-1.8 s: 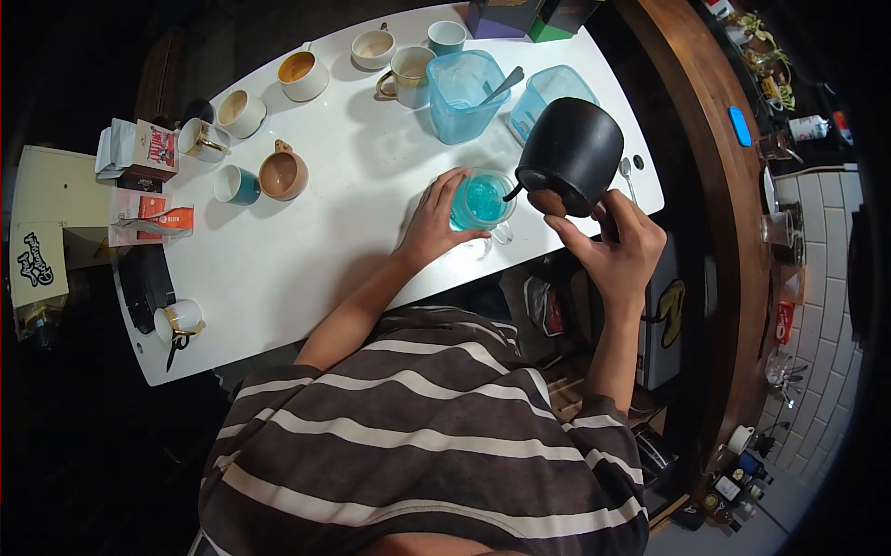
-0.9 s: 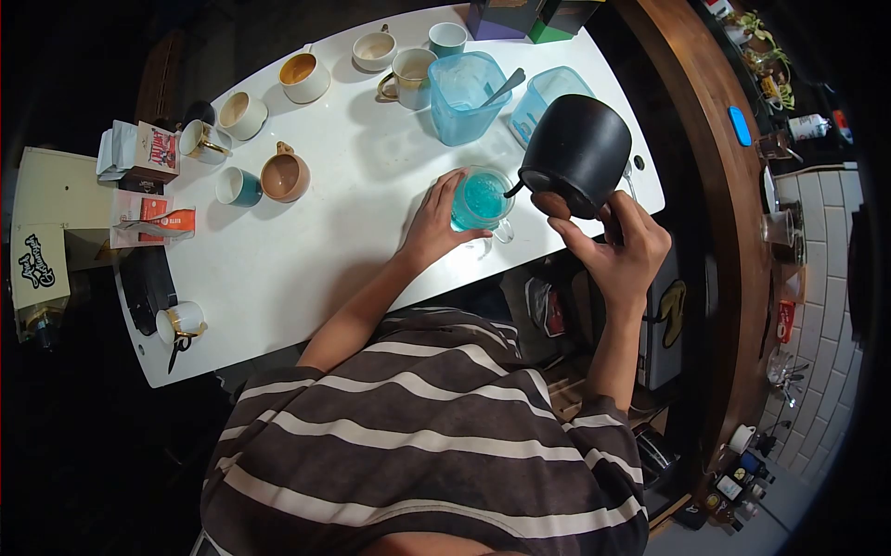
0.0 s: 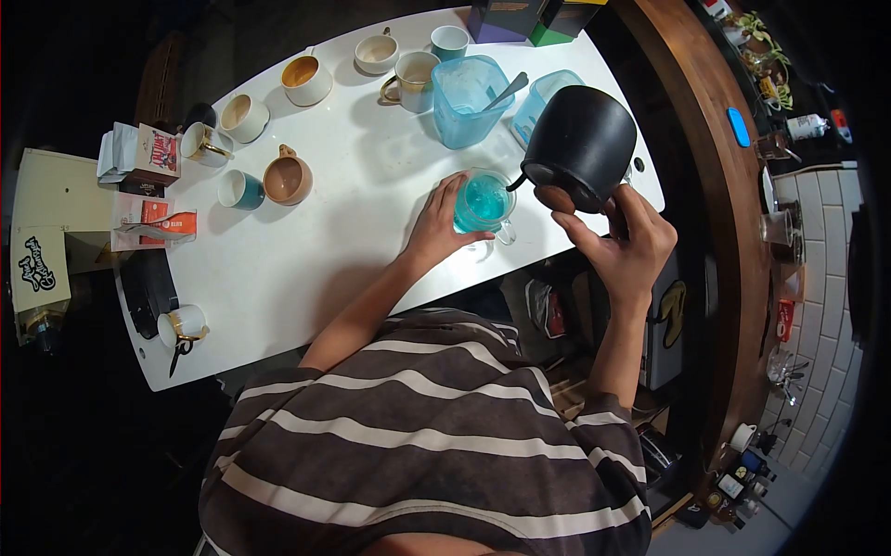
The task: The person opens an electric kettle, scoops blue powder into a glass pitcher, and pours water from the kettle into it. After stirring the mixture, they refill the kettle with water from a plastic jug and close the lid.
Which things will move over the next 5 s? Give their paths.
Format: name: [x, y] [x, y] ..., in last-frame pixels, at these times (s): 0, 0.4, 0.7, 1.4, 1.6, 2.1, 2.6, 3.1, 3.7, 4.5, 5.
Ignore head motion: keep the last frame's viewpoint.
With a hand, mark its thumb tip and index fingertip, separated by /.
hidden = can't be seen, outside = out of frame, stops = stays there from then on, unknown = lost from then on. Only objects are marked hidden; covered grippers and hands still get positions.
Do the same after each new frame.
small black gooseneck kettle: [581, 142] [582, 140] [583, 141] [580, 145] [572, 147] [552, 157] [545, 175] [571, 193] [594, 179] [582, 179] [585, 177]
round black lid with wooden knob: [555, 195] [557, 194] [558, 195] [555, 199] [548, 197] [527, 199] [520, 208] [576, 194] [599, 171] [608, 168] [599, 157]
right hand: [557, 205]/[602, 197] [559, 201]/[602, 192] [559, 207]/[605, 199] [557, 208]/[601, 198] [554, 209]/[596, 192] [533, 210]/[573, 205] [522, 218]/[559, 222] [583, 204]/[568, 242] [613, 187]/[598, 208] [627, 165]/[627, 151] [613, 159]/[611, 145]

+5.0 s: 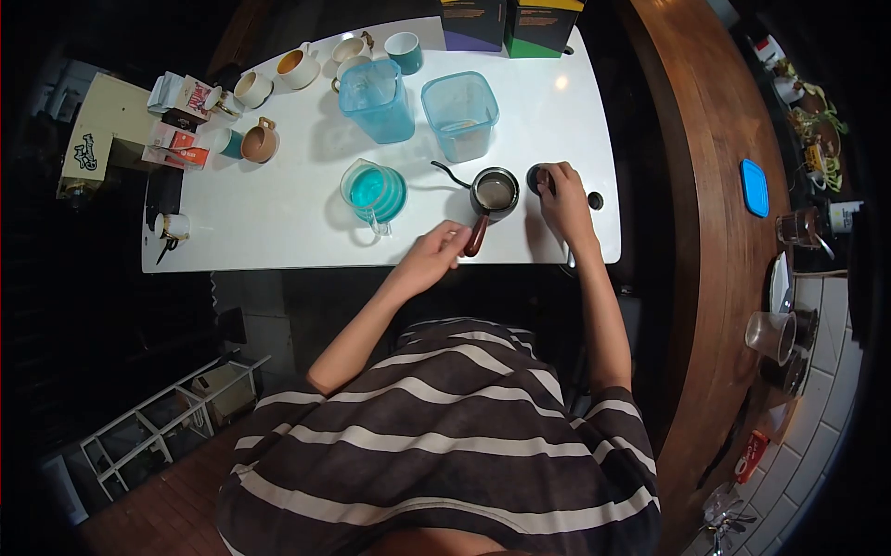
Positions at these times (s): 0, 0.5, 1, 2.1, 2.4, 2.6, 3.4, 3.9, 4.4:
steel and black electric kettle: [531, 529] [531, 529] [531, 529] [533, 544] [536, 545] [532, 552] [583, 340] [563, 266] [561, 251]
left hand: [465, 228]/[469, 236] [461, 263]/[439, 284] [469, 375]/[438, 364] [472, 497]/[448, 492] [476, 488]/[451, 484] [484, 475]/[457, 470] [433, 249]/[409, 265] [417, 241]/[404, 260] [415, 234]/[402, 255]
right hand: [544, 181]/[545, 165] [603, 267]/[596, 271] [519, 476]/[515, 467] [514, 554]/[516, 553] outside outside [603, 414]/[620, 399] [606, 299]/[633, 270] [602, 269]/[626, 238]

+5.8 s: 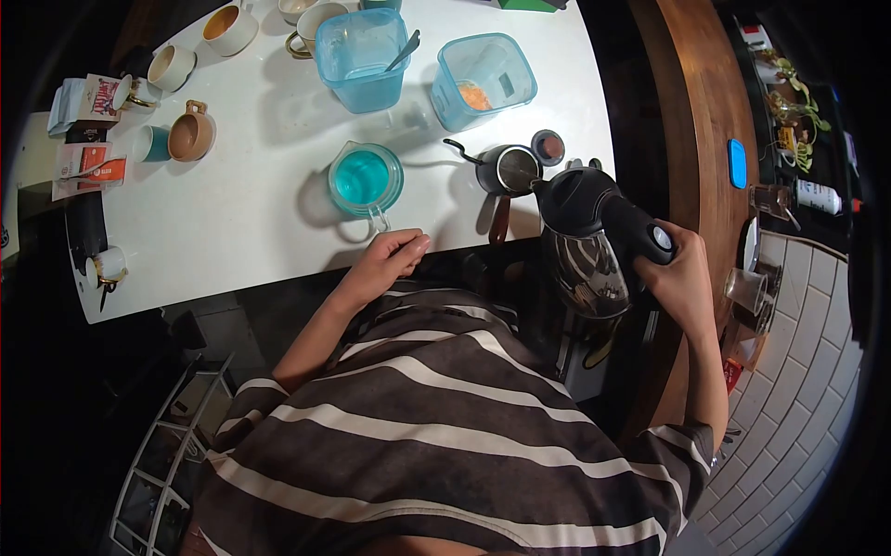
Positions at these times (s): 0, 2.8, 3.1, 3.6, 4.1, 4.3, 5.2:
steel and black electric kettle: [583, 239] [585, 241] [585, 240] [580, 241] [589, 252] [597, 265] outside
left hand: [425, 236]/[411, 259] [413, 227]/[394, 250] [413, 228]/[394, 251] [410, 231]/[397, 253] [417, 234]/[402, 256] [436, 243]/[414, 265] [467, 470]/[448, 463]
right hand: [642, 254]/[643, 233] [639, 256]/[642, 230] [639, 255]/[641, 230] [634, 256]/[640, 230] [642, 288]/[642, 271] [643, 313]/[645, 297] outside

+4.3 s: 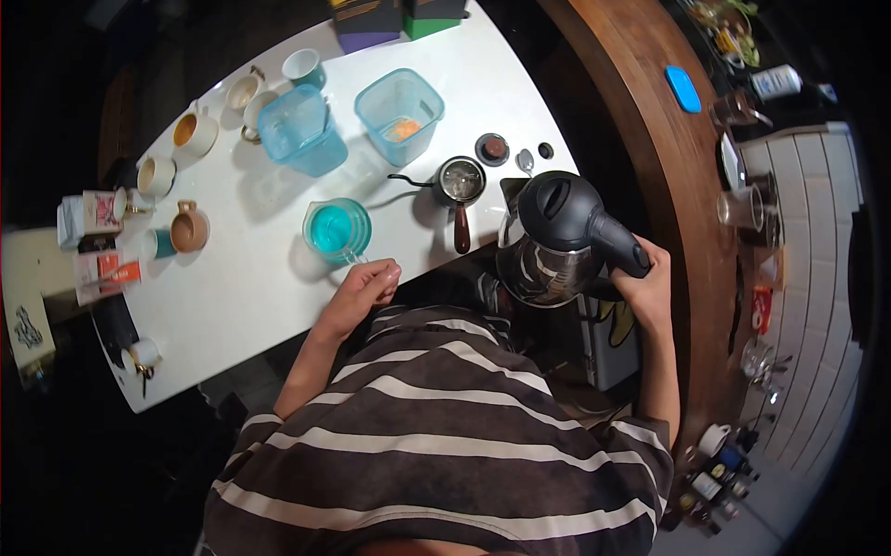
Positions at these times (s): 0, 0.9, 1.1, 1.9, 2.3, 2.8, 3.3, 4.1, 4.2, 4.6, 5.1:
steel and black electric kettle: [553, 238] outside outside outside stops
left hand: [397, 265]/[386, 288] [504, 474]/[483, 470] [496, 511]/[479, 507] [487, 540]/[476, 535] [485, 537]/[473, 533] [484, 533]/[471, 530] [485, 534]/[474, 530] outside outside outside outside
right hand: [616, 268]/[612, 251] outside outside outside outside outside stops

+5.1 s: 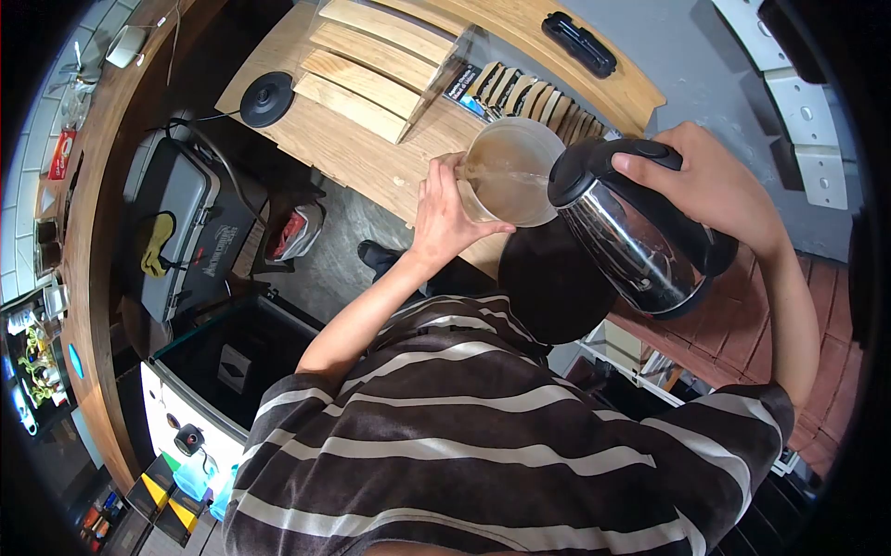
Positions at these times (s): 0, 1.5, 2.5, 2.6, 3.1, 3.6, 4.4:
steel and black electric kettle: [631, 228] [630, 214] [620, 210] [616, 211] [597, 209] [584, 203] [547, 185]
left hand: [507, 226]/[463, 149] [440, 257]/[426, 197] [423, 255]/[409, 203] [420, 257]/[405, 206] [408, 262]/[394, 213] unknown
right hand: [622, 165]/[641, 165] [605, 133]/[605, 99] [585, 134]/[595, 99] [581, 131]/[597, 96] [544, 133]/[582, 107] [521, 132]/[592, 114] [467, 125]/[544, 91]

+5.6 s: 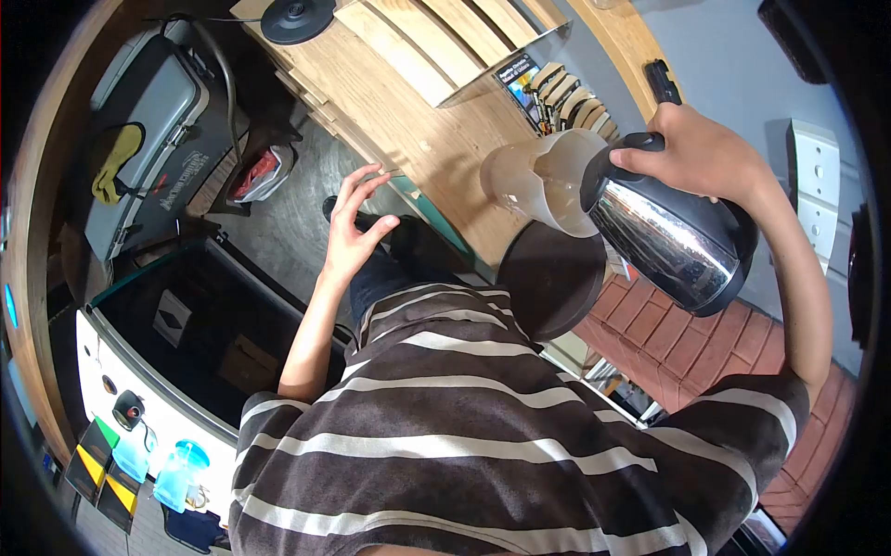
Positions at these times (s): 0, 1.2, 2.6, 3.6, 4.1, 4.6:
steel and black electric kettle: [665, 229] [676, 278] [243, 165] [154, 447] [263, 548] [268, 547]
left hand: [404, 218]/[389, 172] [468, 255]/[455, 204] [185, 397]/[193, 398] [166, 461]/[177, 451] [274, 529]/[282, 545] [280, 532]/[285, 542]
right hand: [625, 160]/[670, 148] [730, 278]/[713, 289] [347, 125]/[348, 151] [171, 439]/[177, 424] [282, 524]/[274, 531] [282, 531]/[278, 536]

